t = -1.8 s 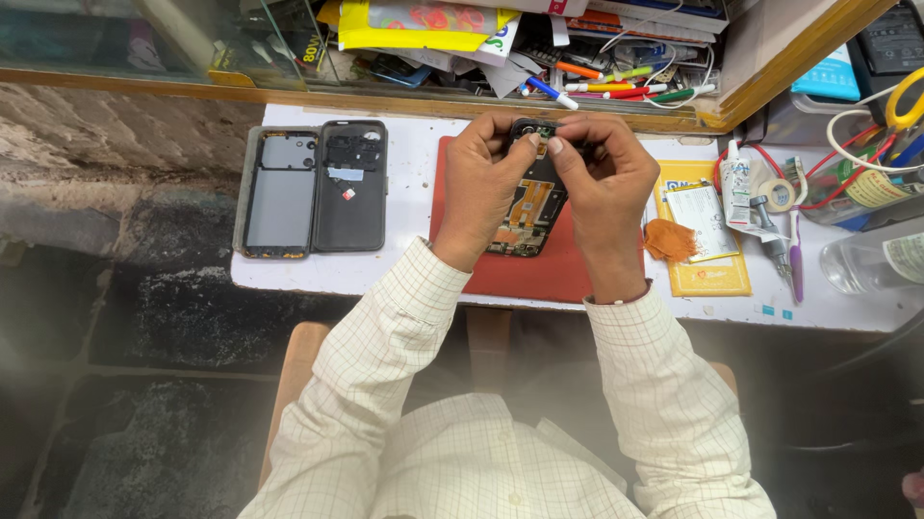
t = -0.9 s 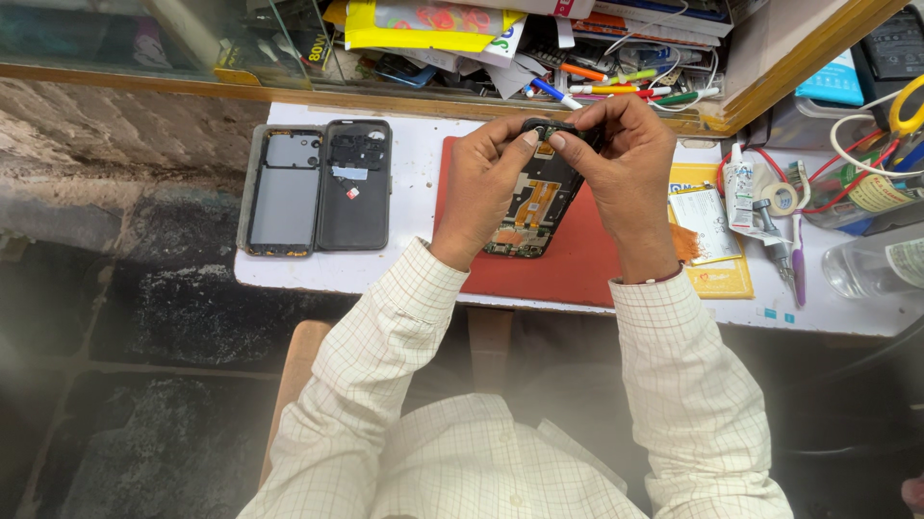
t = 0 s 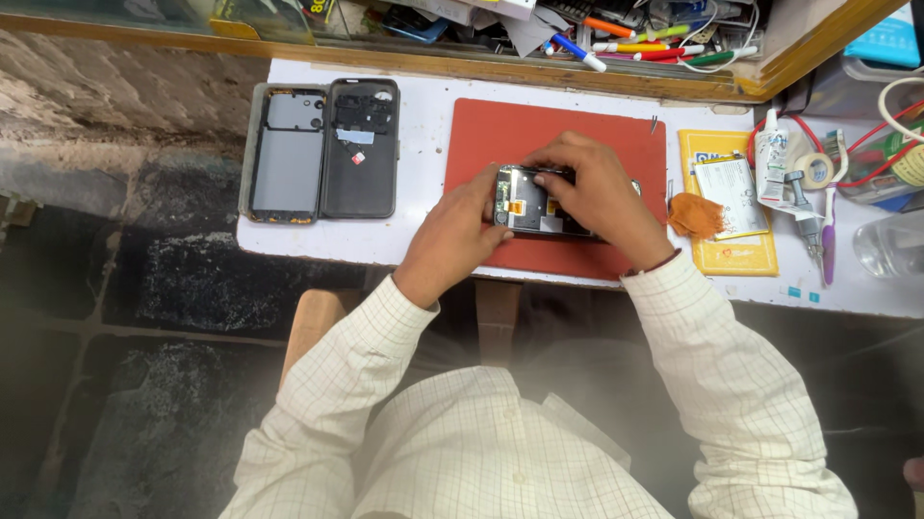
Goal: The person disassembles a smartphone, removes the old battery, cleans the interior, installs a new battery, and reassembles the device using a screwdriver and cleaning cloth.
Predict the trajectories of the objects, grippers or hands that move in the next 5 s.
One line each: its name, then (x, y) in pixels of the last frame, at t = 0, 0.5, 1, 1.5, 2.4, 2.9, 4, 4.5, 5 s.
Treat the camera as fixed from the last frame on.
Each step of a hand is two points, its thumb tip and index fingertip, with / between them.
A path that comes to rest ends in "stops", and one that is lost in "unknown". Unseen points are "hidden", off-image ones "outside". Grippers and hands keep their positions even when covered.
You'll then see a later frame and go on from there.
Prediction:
left hand: (510, 232)/(499, 162) (496, 239)/(500, 171) (500, 239)/(503, 174) (500, 243)/(502, 179) (500, 236)/(508, 214) (507, 229)/(490, 227) (493, 226)/(492, 221) (491, 231)/(504, 214) (491, 233)/(506, 216)
right hand: (542, 182)/(530, 163) (552, 231)/(532, 220) (547, 222)/(526, 214) (557, 222)/(522, 216) (553, 221)/(520, 213) (555, 226)/(522, 215) (553, 222)/(541, 210) (552, 229)/(526, 215) (548, 224)/(522, 213)

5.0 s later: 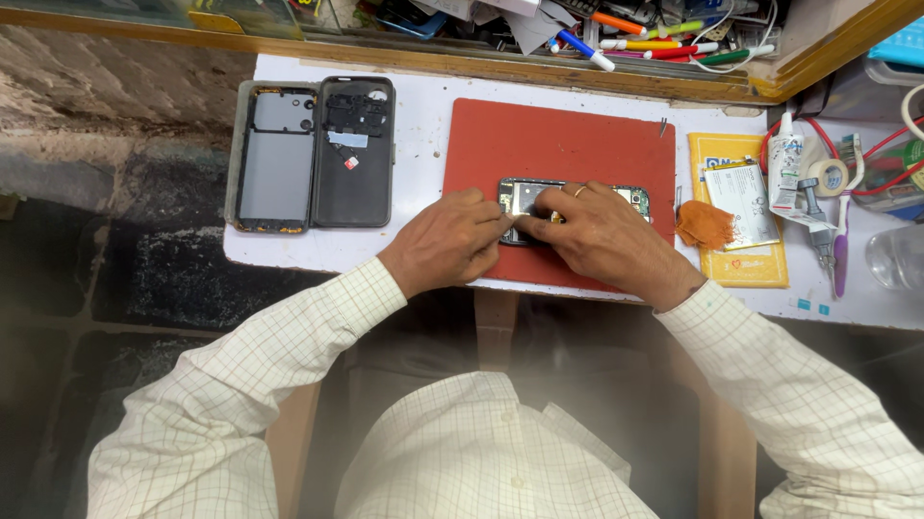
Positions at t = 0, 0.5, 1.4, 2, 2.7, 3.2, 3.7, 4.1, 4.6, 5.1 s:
left hand: (490, 243)/(507, 226) (493, 233)/(507, 208) (484, 240)/(501, 213) (489, 250)/(488, 237) (483, 254)/(500, 224) (479, 251)/(500, 220) (559, 265)/(561, 212) (591, 255)/(582, 197) (566, 261)/(555, 201) (574, 273)/(558, 195)
right hand: (550, 234)/(523, 223) (547, 236)/(525, 216) (539, 242)/(522, 222) (541, 246)/(524, 228) (539, 243)/(524, 235) (562, 235)/(538, 218) (631, 226)/(618, 205) (627, 225)/(608, 204) (622, 243)/(602, 227) (620, 243)/(603, 216)

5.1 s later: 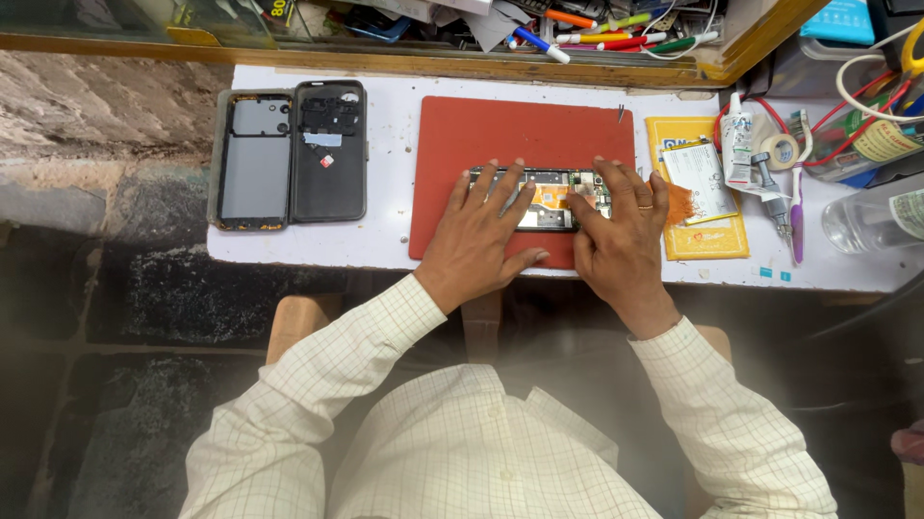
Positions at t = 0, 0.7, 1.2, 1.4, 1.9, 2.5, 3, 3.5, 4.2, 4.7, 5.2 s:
opened smartphone: (540, 199) (547, 200) (551, 198) (548, 198) (548, 197) (544, 196) (544, 197) (555, 197) stops
left hand: (546, 256)/(525, 182) (574, 274)/(533, 186) (589, 284)/(545, 191) (591, 283)/(545, 196) (519, 232)/(522, 175) (524, 237)/(525, 183) (525, 235)/(526, 182) (558, 191)/(538, 187) (564, 187)/(557, 190) (563, 201)/(557, 199) (561, 201)/(556, 202)
right hand: (588, 224)/(569, 200) (604, 216)/(599, 182) (602, 222)/(591, 190) (604, 224)/(594, 191) (524, 233)/(532, 186) (532, 229)/(557, 185) (533, 228)/(566, 187) (603, 211)/(622, 178) (601, 219)/(611, 186) stops

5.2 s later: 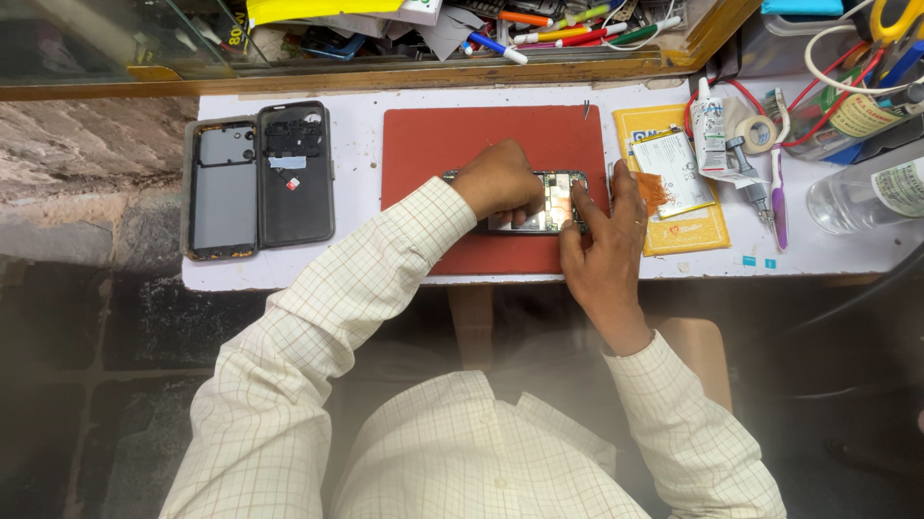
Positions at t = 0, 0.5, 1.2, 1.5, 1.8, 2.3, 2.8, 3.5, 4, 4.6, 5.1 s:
opened smartphone: (523, 206) (522, 205) (517, 205) (509, 204) (487, 207) (470, 203) (488, 208) (477, 216) (455, 225) (461, 227) (446, 229)
white phone battery with green tab: (671, 173) (671, 173) (671, 173) (662, 164) (670, 173) (667, 168) (600, 197) (600, 197) (600, 197) (606, 191) (593, 175)
orange cleaning cloth: (651, 190) (651, 190) (651, 190) (651, 190) (628, 198) (655, 163) (619, 183) (619, 183) (617, 180) (748, 165) (748, 165)
left hand: (528, 207)/(524, 208) (535, 190)/(528, 189) (505, 194)/(480, 189) (466, 247)/(461, 171) (458, 254)/(433, 189) (485, 255)/(426, 212) (506, 262)/(465, 224) (407, 227)/(397, 194) (405, 244)/(399, 214) (414, 243)/(389, 198) (429, 259)/(409, 181)
right hand: (571, 223)/(577, 186) (573, 225)/(576, 187) (620, 211)/(635, 181) (649, 196)/(685, 174) (658, 193)/(719, 141) (746, 149)/(762, 136) (535, 259)/(569, 219) (532, 250)/(527, 148) (607, 180)/(609, 166) (576, 198)/(684, 156) (635, 166)/(663, 136)

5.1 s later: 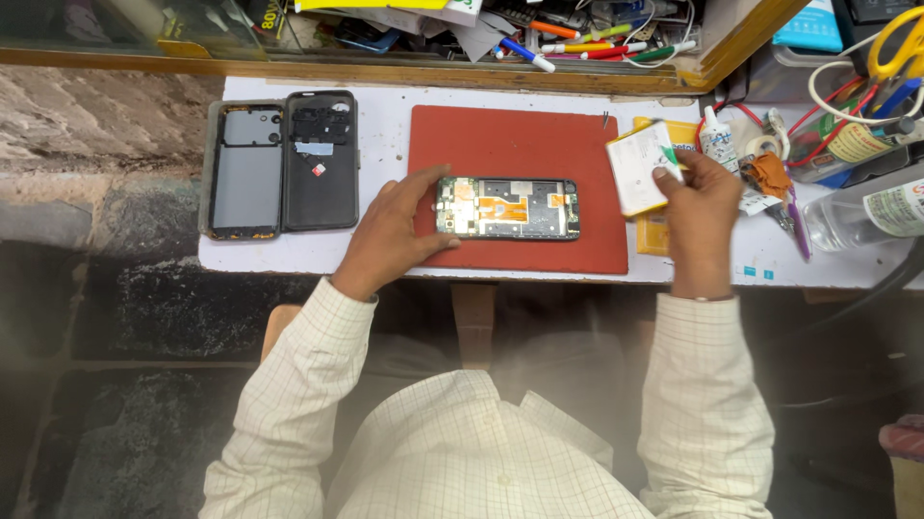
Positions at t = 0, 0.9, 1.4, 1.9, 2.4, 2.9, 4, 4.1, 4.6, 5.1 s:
white phone battery with green tab: (645, 169) (420, 218) (422, 215) (461, 210) (457, 213) (460, 212) (491, 210) (496, 210) (505, 217) (539, 171)
left hand: (456, 246)/(444, 168) (411, 213)/(418, 202) (417, 211)/(423, 200) (455, 209)/(461, 195) (458, 213)/(464, 200) (454, 213)/(459, 200) (481, 214)/(481, 195) (481, 217)/(482, 195) (491, 221)/(490, 204) (493, 210)/(476, 176)
right hand: (654, 171)/(680, 145) (532, 205)/(504, 181) (558, 204)/(536, 166) (532, 233)/(507, 197) (515, 226)/(491, 196) (514, 242)/(500, 216) (515, 194)/(511, 189) (516, 209)/(513, 192) (511, 204)/(515, 202) (579, 172)/(569, 151)

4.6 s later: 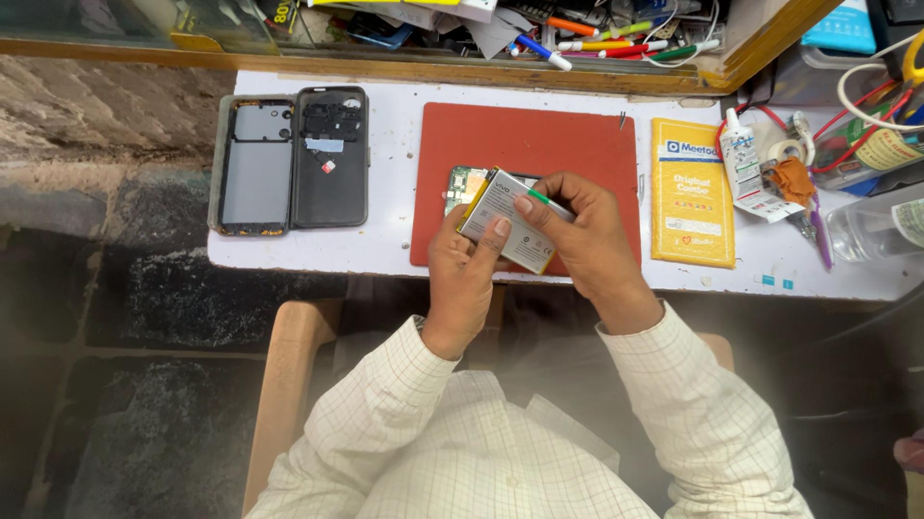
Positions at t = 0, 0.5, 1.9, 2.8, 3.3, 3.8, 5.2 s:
opened smartphone: (469, 187) (469, 187) (516, 207) (514, 208) (515, 214) (519, 218) (551, 136)
white phone battery with green tab: (514, 221) (552, 175) (532, 207) (530, 209) (529, 215) (526, 218) (546, 162)
left hand: (499, 222)/(499, 203) (502, 210)/(485, 175) (478, 234)/(458, 161) (472, 233)/(498, 201) (458, 238)/(495, 200) (464, 241)/(497, 205) (545, 146)/(546, 138)
right hand: (520, 204)/(524, 202) (591, 173)/(581, 151) (557, 200)/(548, 179) (548, 213)/(545, 174) (529, 235)/(542, 167) (523, 261)/(546, 182) (578, 101)/(593, 67)

